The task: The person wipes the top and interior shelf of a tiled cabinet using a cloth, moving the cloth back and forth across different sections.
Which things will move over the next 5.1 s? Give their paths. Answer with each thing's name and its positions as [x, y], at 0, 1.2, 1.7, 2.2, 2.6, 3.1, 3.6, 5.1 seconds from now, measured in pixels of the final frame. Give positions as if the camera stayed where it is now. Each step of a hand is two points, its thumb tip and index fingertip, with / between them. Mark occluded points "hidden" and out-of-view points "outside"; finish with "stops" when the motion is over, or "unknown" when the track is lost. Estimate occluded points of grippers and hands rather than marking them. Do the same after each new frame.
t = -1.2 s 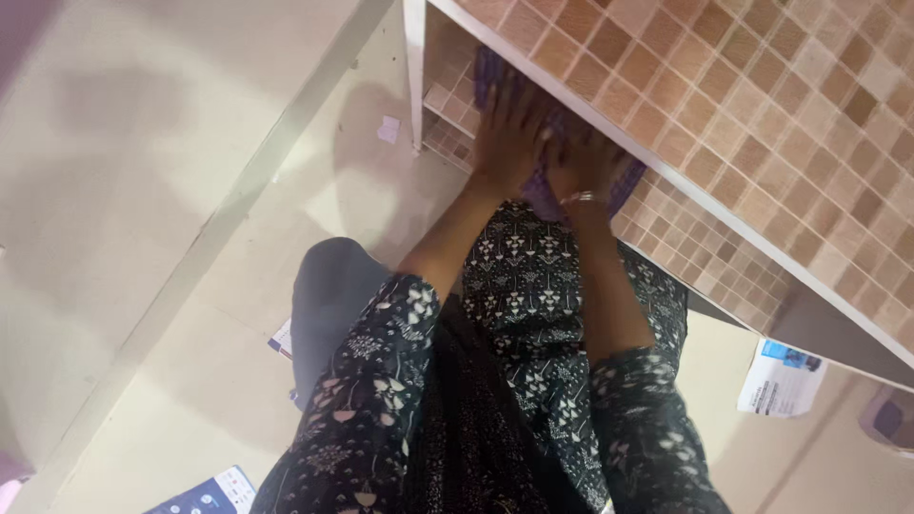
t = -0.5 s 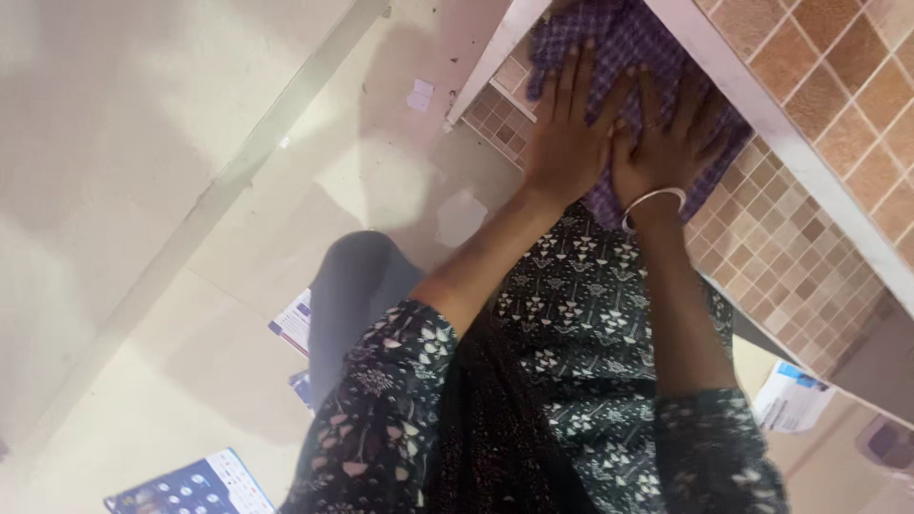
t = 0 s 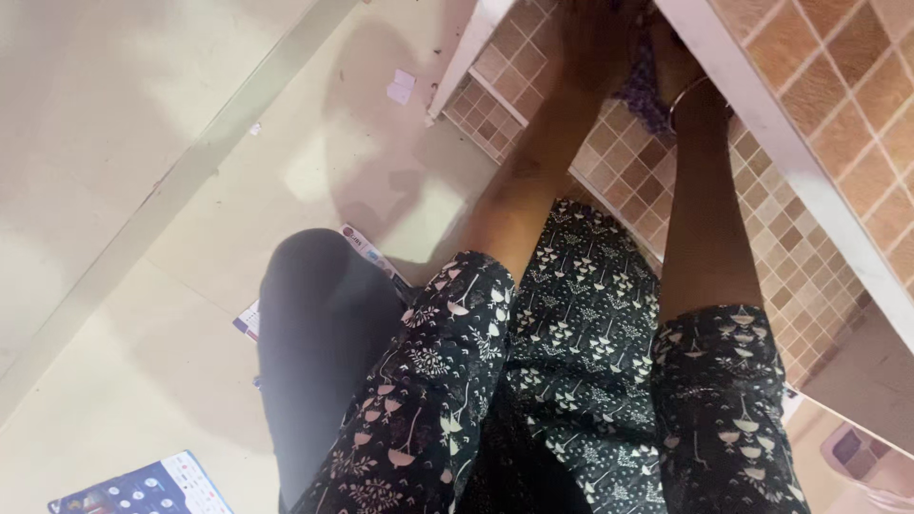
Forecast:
purple checked cloth: [643, 79] [595, 273] [431, 121] [578, 261] [545, 319] [398, 298] outside [660, 85]
right hand: [664, 30]/[697, 13] [593, 262]/[636, 249] [409, 104]/[453, 60] [559, 279]/[597, 258] [550, 325]/[565, 310] [408, 295]/[419, 299] [362, 94]/outside [713, 37]/outside

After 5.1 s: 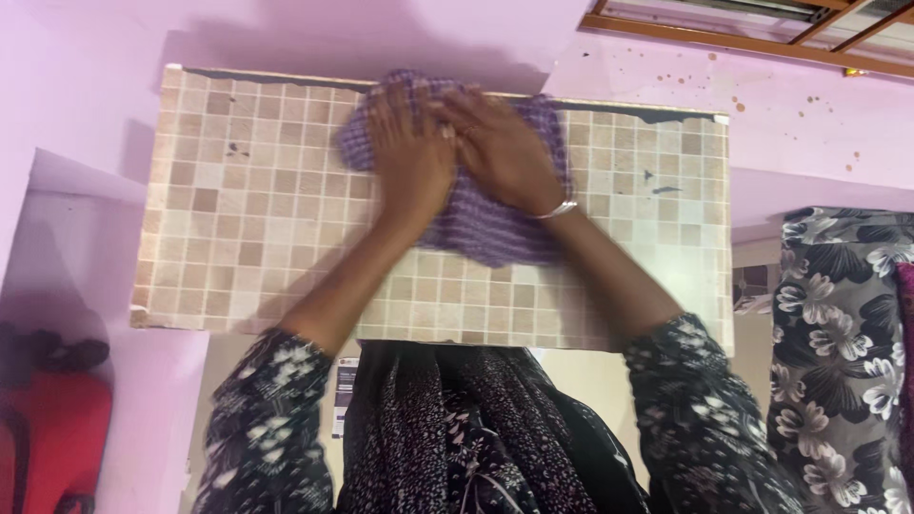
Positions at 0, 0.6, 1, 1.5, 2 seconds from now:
purple checked cloth: [464, 171] [651, 243] [480, 279] [347, 265] [369, 271]
left hand: [451, 130]/[419, 83] [663, 214]/[649, 152] [474, 258]/[454, 204] [298, 243]/[259, 209] [332, 301]/[330, 295]
right hand: [458, 141]/[442, 104] [660, 221]/[664, 173] [474, 263]/[465, 216] [286, 254]/[253, 216] [299, 305]/[290, 298]

